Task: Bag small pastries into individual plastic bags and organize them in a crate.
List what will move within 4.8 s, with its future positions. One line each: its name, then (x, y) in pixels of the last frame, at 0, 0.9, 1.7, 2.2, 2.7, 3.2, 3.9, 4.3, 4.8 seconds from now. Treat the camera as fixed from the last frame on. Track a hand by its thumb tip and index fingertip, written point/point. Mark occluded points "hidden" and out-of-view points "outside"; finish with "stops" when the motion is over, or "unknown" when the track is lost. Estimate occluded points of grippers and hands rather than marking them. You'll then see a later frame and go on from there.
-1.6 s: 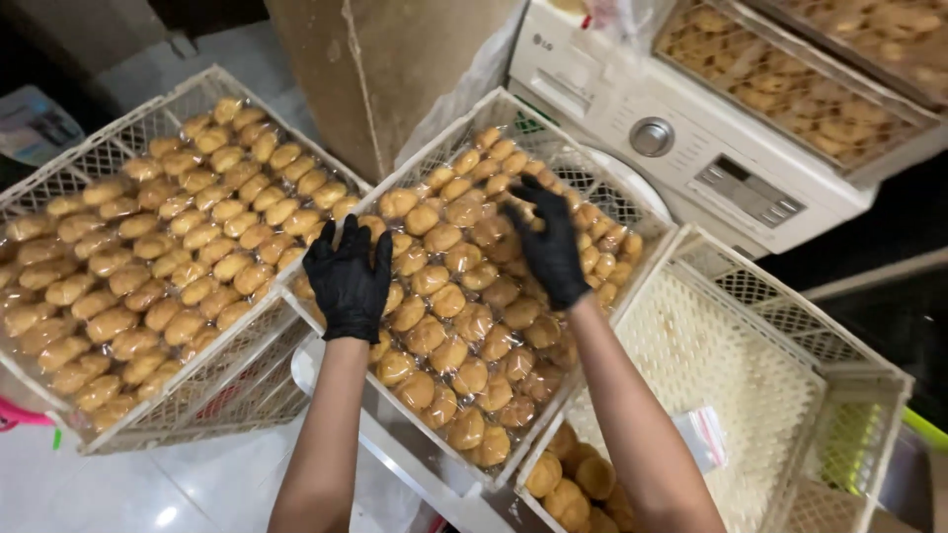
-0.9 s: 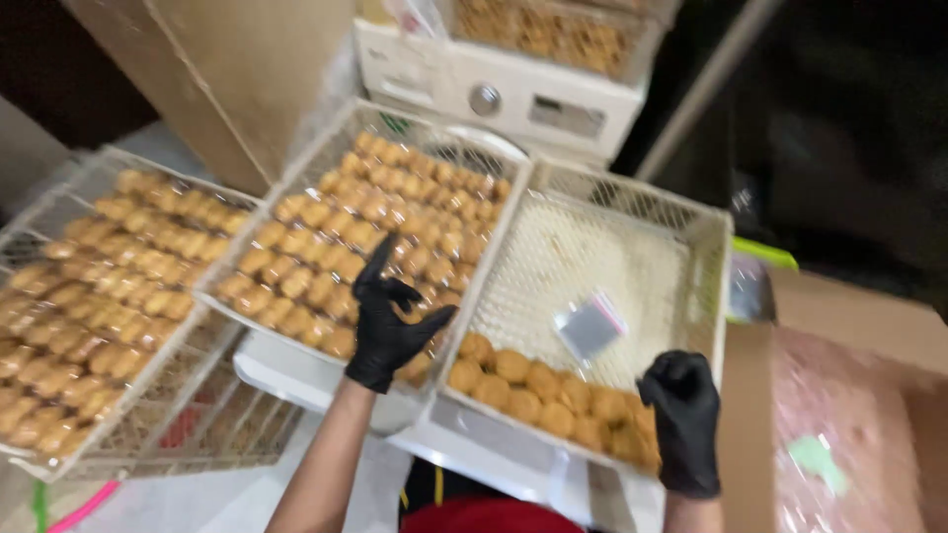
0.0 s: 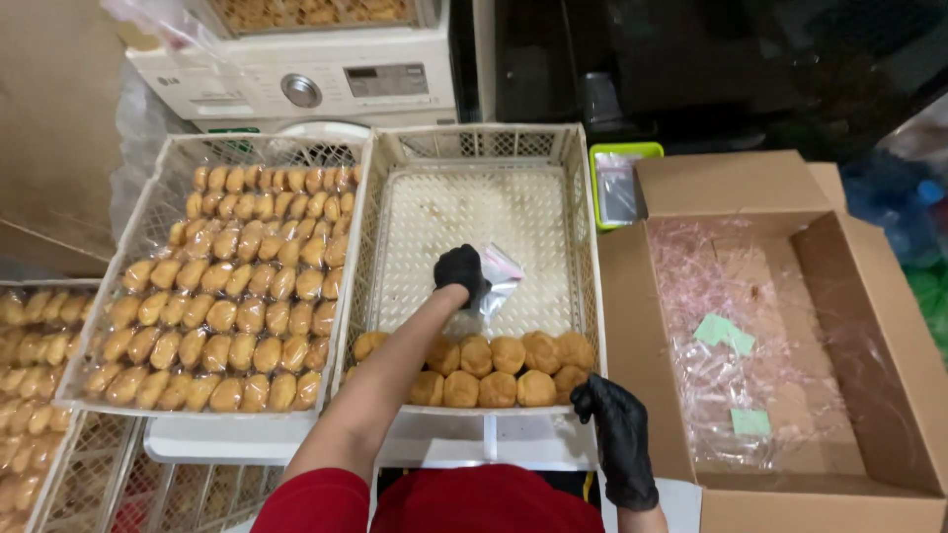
stack of clear plastic bags: (496, 277) (319, 310) (301, 340) (291, 334) stops
round golden pastry: hidden hidden (519, 348) (534, 354) (543, 353) (530, 360) (509, 358) (506, 382) (501, 387)
small clear plastic bag: hidden hidden hidden hidden (516, 355) (517, 349) (507, 359) (509, 377) (514, 379)
left hand: (491, 287)/(469, 262) (314, 302)/(312, 282) (258, 332)/(243, 330) (308, 352)/(306, 352) (506, 368)/(509, 344) (488, 360)/(508, 341) (500, 378)/(494, 335) (515, 394)/(511, 350) (520, 395)/(520, 355)
right hand: (595, 384)/(581, 409) (547, 355)/(540, 379) (533, 336)/(535, 330) (527, 363)/(537, 335) (540, 350)/(564, 338) (540, 346)/(546, 340) (531, 375)/(531, 349) (525, 384)/(523, 364) (533, 392)/(517, 378)

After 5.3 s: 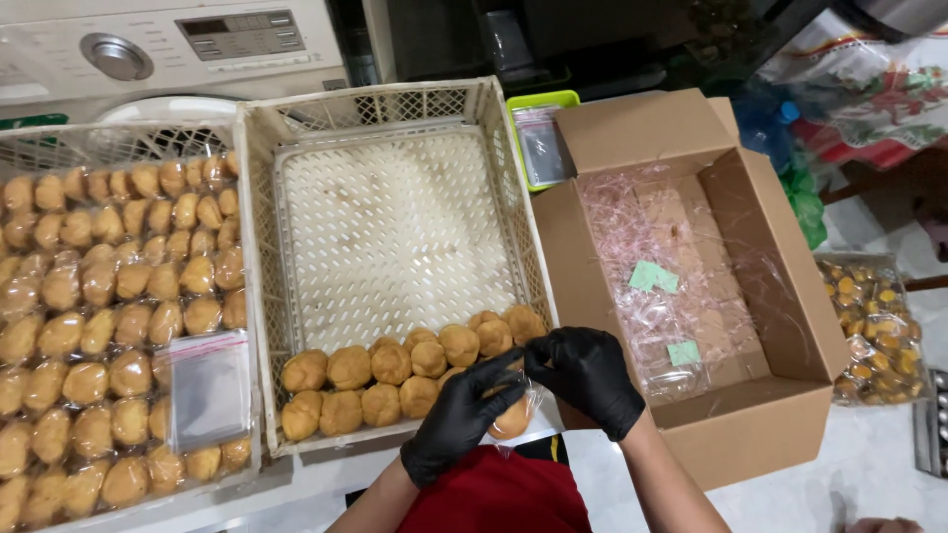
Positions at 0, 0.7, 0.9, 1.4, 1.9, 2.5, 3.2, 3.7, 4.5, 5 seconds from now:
round golden pastry: (508, 416) (518, 436) (522, 427) (532, 432) (529, 417) (498, 379) (466, 376) (460, 402) (352, 165) (352, 165)
small clear plastic bag: (511, 406) (527, 418) (526, 412) (535, 418) (534, 402) (499, 377) (468, 372) (460, 395) (352, 169) (352, 169)
left hand: (520, 386)/(524, 351) (535, 406)/(539, 374) (536, 404)/(537, 362) (544, 409)/(545, 365) (537, 395)/(536, 349) (476, 350)/(495, 322) (444, 342)/(460, 325) (441, 366)/(454, 341) (440, 293)/(421, 282) (498, 352)/(494, 357)
right hand: (532, 356)/(533, 353) (552, 349)/(553, 339) (550, 372)/(552, 351) (563, 375)/(564, 354) (621, 360)/(619, 342) (719, 330)/(712, 315) (479, 376)/(489, 354) (495, 377)/(477, 387) (511, 296)/(487, 272) (463, 306)/(476, 277)

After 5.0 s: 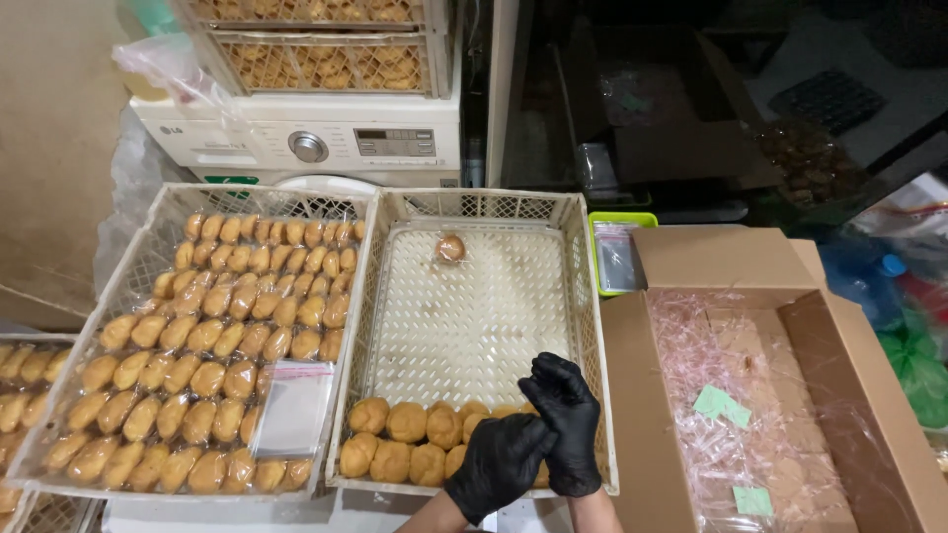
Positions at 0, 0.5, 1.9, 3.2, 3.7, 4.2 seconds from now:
round golden pastry: hidden hidden hidden (536, 418) (511, 421) (513, 398)
small clear plastic bag: hidden hidden hidden hidden (283, 404) (238, 400)
left hand: (549, 438)/(544, 443) (524, 418)/(533, 416) (490, 396)/(498, 406) (260, 406)/(262, 407) (263, 407)/(256, 394) (227, 417)/(224, 413)
right hand: (522, 387)/(539, 363) (562, 425)/(547, 425) (583, 511)/(534, 450) (558, 380)/(555, 369) (501, 435)/(506, 410) (509, 410)/(519, 373)

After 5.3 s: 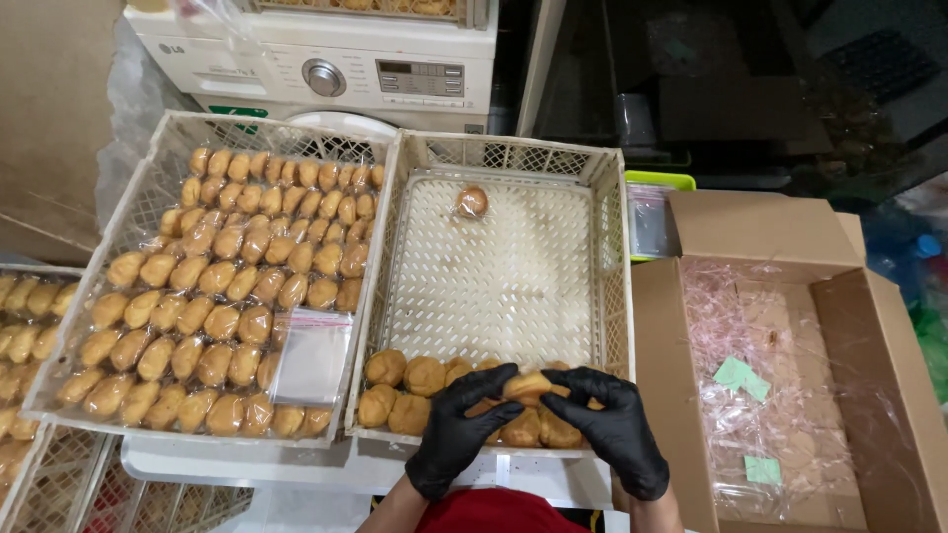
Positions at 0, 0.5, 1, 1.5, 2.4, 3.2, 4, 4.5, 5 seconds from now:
round golden pastry: (527, 386) (533, 399) (529, 410) (521, 412) (556, 462) (532, 419) (518, 394) (521, 393) (528, 398)
small clear plastic bag: (521, 389) (530, 399) (533, 405) (525, 408) (560, 448) (537, 410) (521, 393) (522, 392) (530, 395)
left hand: (519, 407)/(511, 368) (536, 419)/(530, 381) (540, 432)/(536, 387) (540, 417)/(540, 377) (573, 437)/(580, 400) (538, 390)/(541, 353) (510, 364)/(529, 340) (510, 372)/(530, 342) (519, 369)/(538, 343)
right hand: (546, 401)/(545, 373) (559, 411)/(557, 391) (557, 419)/(552, 401) (547, 404)/(538, 391) (582, 408)/(589, 394) (786, 319)/(791, 304) (786, 335)/(791, 318) (786, 333)/(787, 323) (748, 337)/(772, 328)

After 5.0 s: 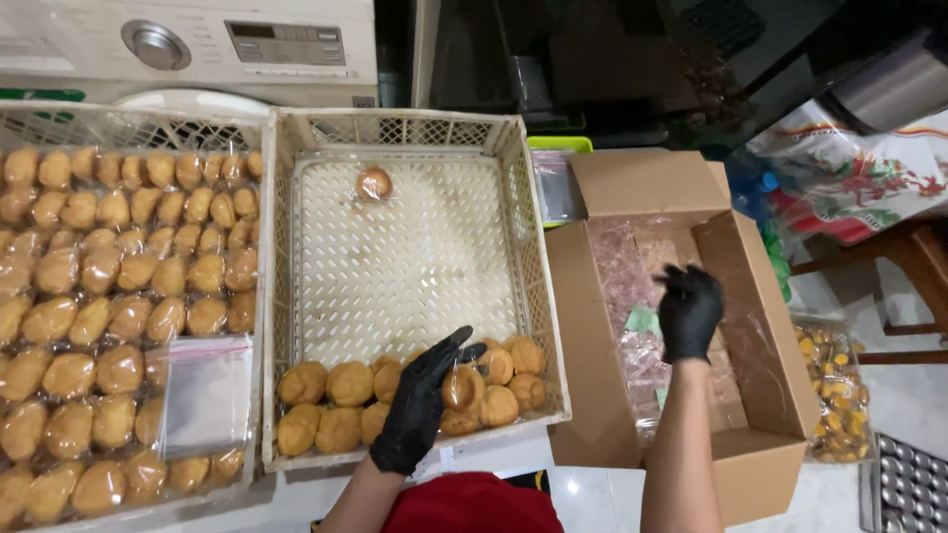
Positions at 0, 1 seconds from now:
left hand: (448, 361)/(464, 329) (438, 361)/(444, 343)
right hand: (648, 285)/(667, 274) (474, 375)/(475, 343)

